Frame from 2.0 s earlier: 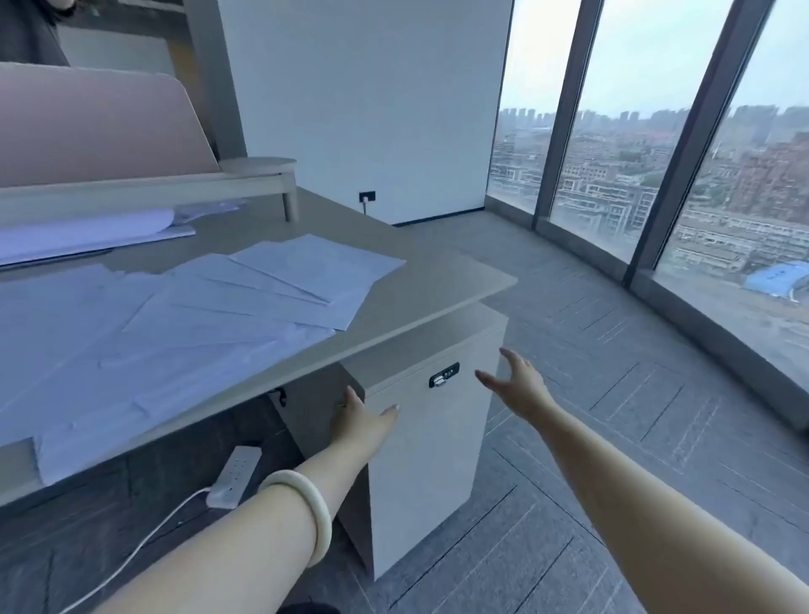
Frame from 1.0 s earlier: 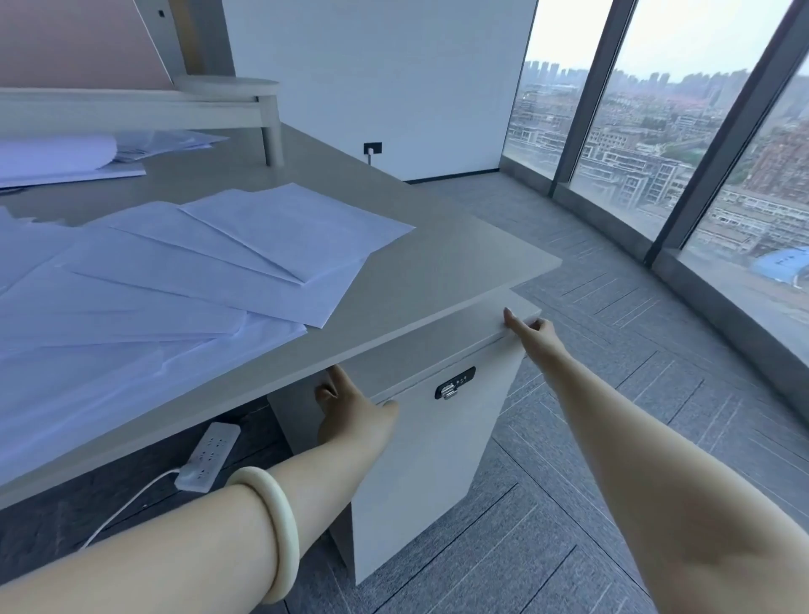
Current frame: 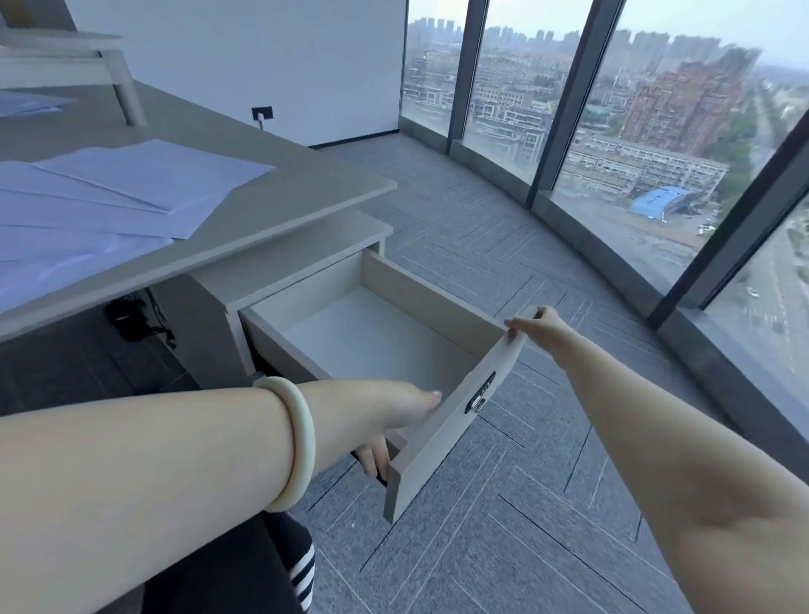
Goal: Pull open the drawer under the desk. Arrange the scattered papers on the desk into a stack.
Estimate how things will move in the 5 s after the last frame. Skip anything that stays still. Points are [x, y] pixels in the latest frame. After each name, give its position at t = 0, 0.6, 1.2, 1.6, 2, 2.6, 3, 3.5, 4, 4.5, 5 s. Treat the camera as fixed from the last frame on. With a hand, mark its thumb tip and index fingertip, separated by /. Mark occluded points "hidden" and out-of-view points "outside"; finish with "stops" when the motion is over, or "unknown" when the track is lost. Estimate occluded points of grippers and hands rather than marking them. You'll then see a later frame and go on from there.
grey drawer with combination lock: [389, 361] [395, 361] [239, 271] stops
left hand: [438, 391]/[403, 406] [463, 413]/[428, 423] [82, 234]/[60, 225] outside outside outside outside outside outside outside unknown
right hand: [505, 319]/[536, 313] [529, 331]/[547, 305] [216, 239]/[236, 174] outside outside outside outside outside outside outside outside

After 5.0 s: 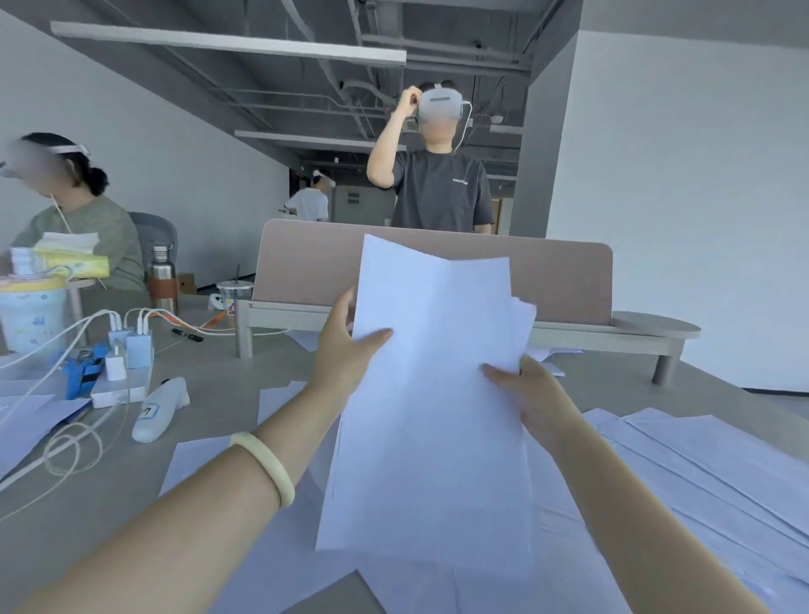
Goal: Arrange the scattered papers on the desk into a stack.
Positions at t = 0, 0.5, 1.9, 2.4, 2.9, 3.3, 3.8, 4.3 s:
stack of white paper sheets: [432, 399] [427, 366] hidden hidden [535, 486] [490, 443] [474, 455] [446, 438]
left hand: [391, 328]/[367, 285] [393, 383]/[380, 354] unknown
right hand: [483, 368]/[471, 356] [477, 387]/[475, 377] [671, 511]/[711, 478] [605, 416]/[596, 411] [572, 448]/[594, 429] [654, 573]/[663, 482] [639, 525]/[652, 482] [682, 489]/[659, 461]

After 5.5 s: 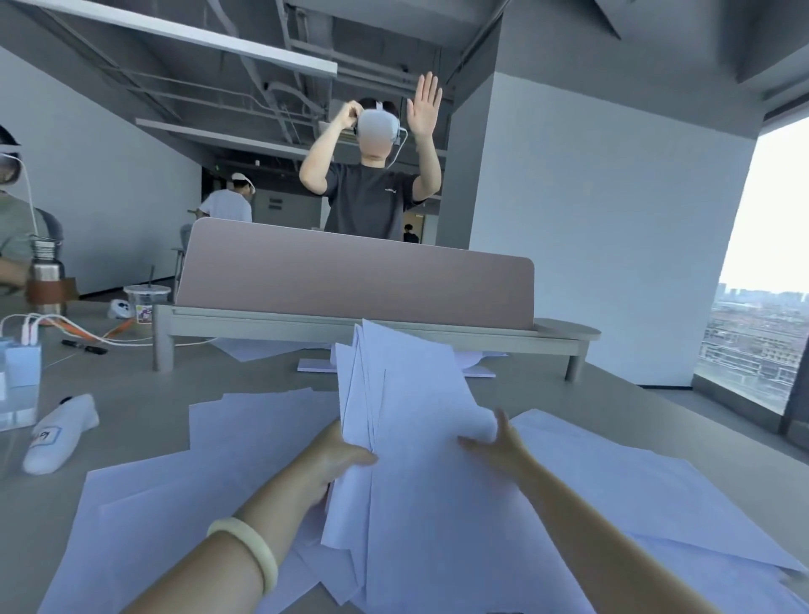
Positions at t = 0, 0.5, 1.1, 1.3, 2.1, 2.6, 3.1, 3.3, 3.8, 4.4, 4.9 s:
stack of white paper sheets: [417, 462] [438, 340] [443, 361] [433, 373] [391, 456] [401, 474] [417, 494] [423, 492] [394, 333] [393, 381] [386, 369]
left hand: [379, 464]/[381, 427] [396, 354]/[386, 321] [412, 368]/[398, 338] [402, 383]/[402, 367] [352, 445]/[357, 431] [368, 461]/[372, 442] [377, 410]/[365, 426] [398, 465]/[383, 427] [364, 366]/[350, 331] [358, 373]/[352, 368] [343, 349]/[311, 323]
right hand: [450, 436]/[486, 409] [495, 341]/[500, 321] [485, 366]/[500, 338] [482, 380]/[481, 358] [580, 470]/[569, 484] [592, 433]/[592, 432] [438, 447]/[448, 414] [434, 467]/[464, 439] [451, 367]/[468, 345] [450, 398]/[455, 388] [436, 371]/[455, 348]

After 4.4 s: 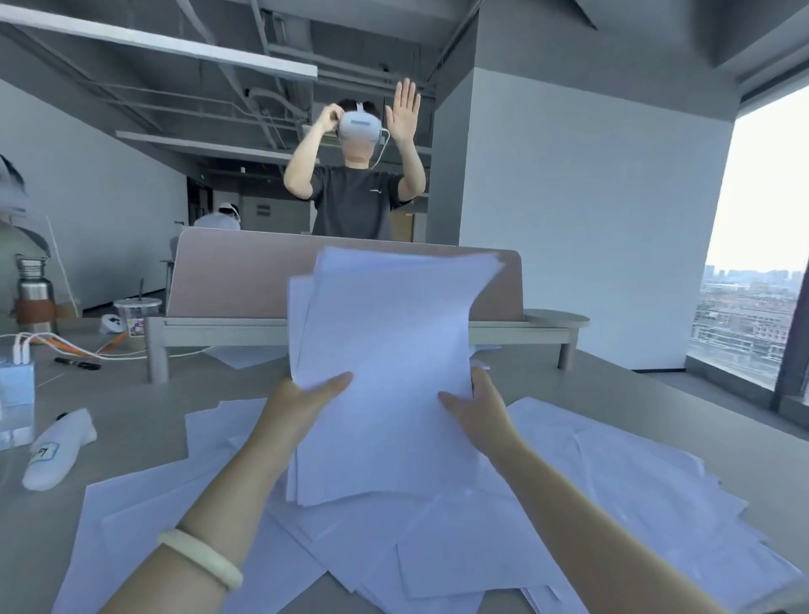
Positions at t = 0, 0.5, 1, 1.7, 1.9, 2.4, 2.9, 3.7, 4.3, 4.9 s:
stack of white paper sheets: [386, 377] [377, 366] [349, 394] [326, 449] [338, 450] [345, 452] [374, 463] [397, 471] [406, 346] [402, 365]
left hand: [350, 371]/[344, 368] [334, 349]/[302, 326] [294, 392]/[294, 371] [264, 460]/[267, 446] [265, 459]/[267, 445] [286, 451]/[283, 443] [288, 442]/[288, 444] [353, 438]/[341, 413] [359, 342]/[347, 322] [364, 348]/[352, 326]
right hand: [442, 391]/[446, 381] [426, 365]/[443, 342] [459, 406]/[468, 401] [430, 422]/[455, 420] [405, 433]/[415, 423] [412, 419]/[414, 417] [471, 430]/[466, 430] [448, 440]/[434, 420] [459, 294]/[457, 285] [456, 303]/[456, 293]

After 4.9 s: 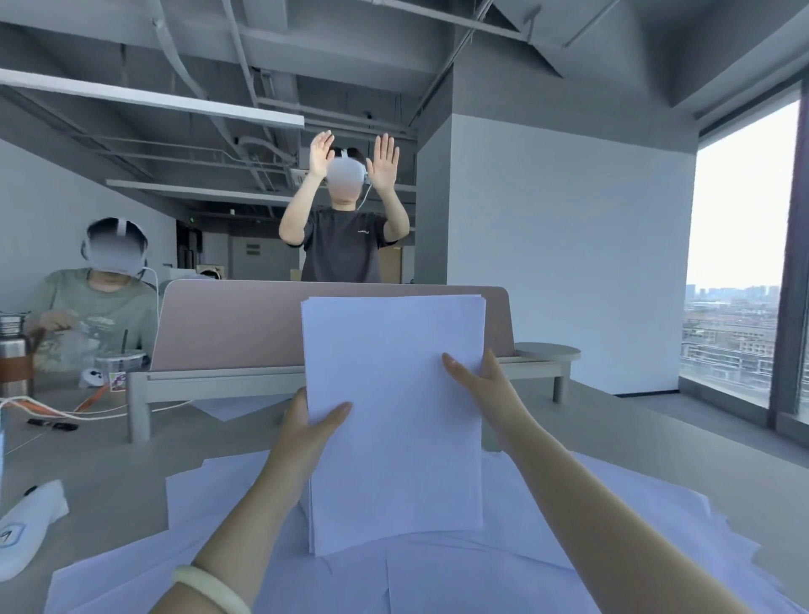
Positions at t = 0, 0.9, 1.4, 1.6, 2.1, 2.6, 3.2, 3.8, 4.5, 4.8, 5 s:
stack of white paper sheets: [394, 418] [312, 460] [299, 460] [309, 468] [348, 523] [372, 523] [365, 545] [350, 535] [349, 540] [343, 532] [347, 537]
left hand: [355, 402]/[342, 379] [253, 473]/[253, 459] [241, 474]/[243, 465] [250, 476]/[250, 468] [291, 508]/[298, 495] [331, 505]/[323, 497] [321, 509]/[320, 484] [294, 512]/[275, 472] [306, 519]/[263, 480] [303, 519]/[273, 486] [303, 480]/[281, 494]
right hand: [446, 351]/[445, 340] [431, 534]/[436, 488] [439, 504]/[437, 492] [462, 455]/[479, 451] [494, 529]/[516, 517] [450, 514]/[437, 510] [421, 537]/[400, 516] [510, 428]/[521, 452] [449, 467]/[451, 458] [444, 397]/[444, 396] [429, 454]/[419, 450]

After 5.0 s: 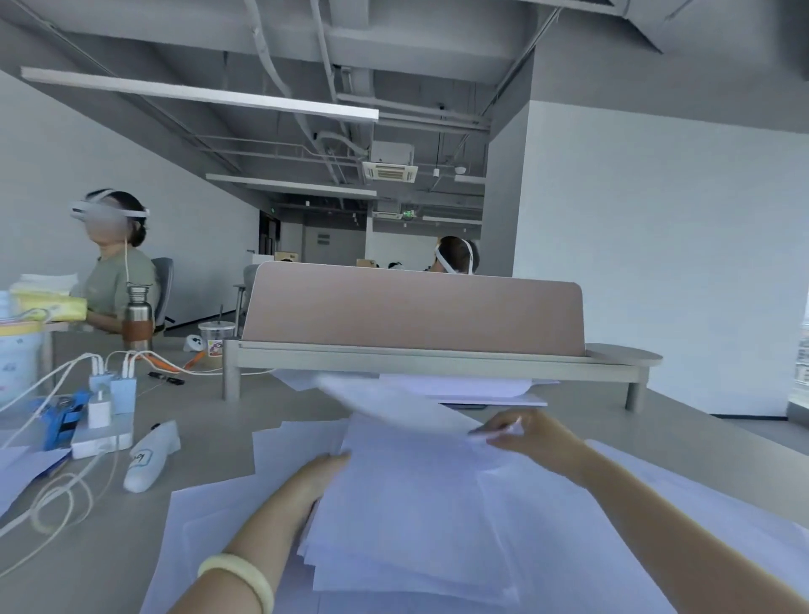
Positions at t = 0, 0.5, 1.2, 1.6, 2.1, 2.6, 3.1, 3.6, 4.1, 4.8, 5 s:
stack of white paper sheets: [407, 506] [405, 513] [461, 369] [456, 410] [460, 404] [457, 408] [438, 426] [499, 460] [715, 511] outside outside
left hand: [370, 448]/[348, 459] [373, 501]/[370, 480] [419, 366]/[396, 332] [413, 384]/[400, 358] [417, 376]/[399, 343] [419, 407]/[412, 391] [392, 423]/[388, 399] [449, 433]/[443, 428] [629, 491]/[629, 474] [617, 489]/[603, 470] [516, 480]/[498, 456]
right hand: [490, 441]/[480, 435] [495, 544]/[441, 511] [512, 356]/[515, 338] [513, 360]/[517, 348] [517, 314]/[554, 241] [495, 405]/[501, 397] [489, 432]/[482, 423] [558, 466]/[537, 454] outside/[796, 553] [687, 511]/[698, 477] [569, 513]/[585, 471]

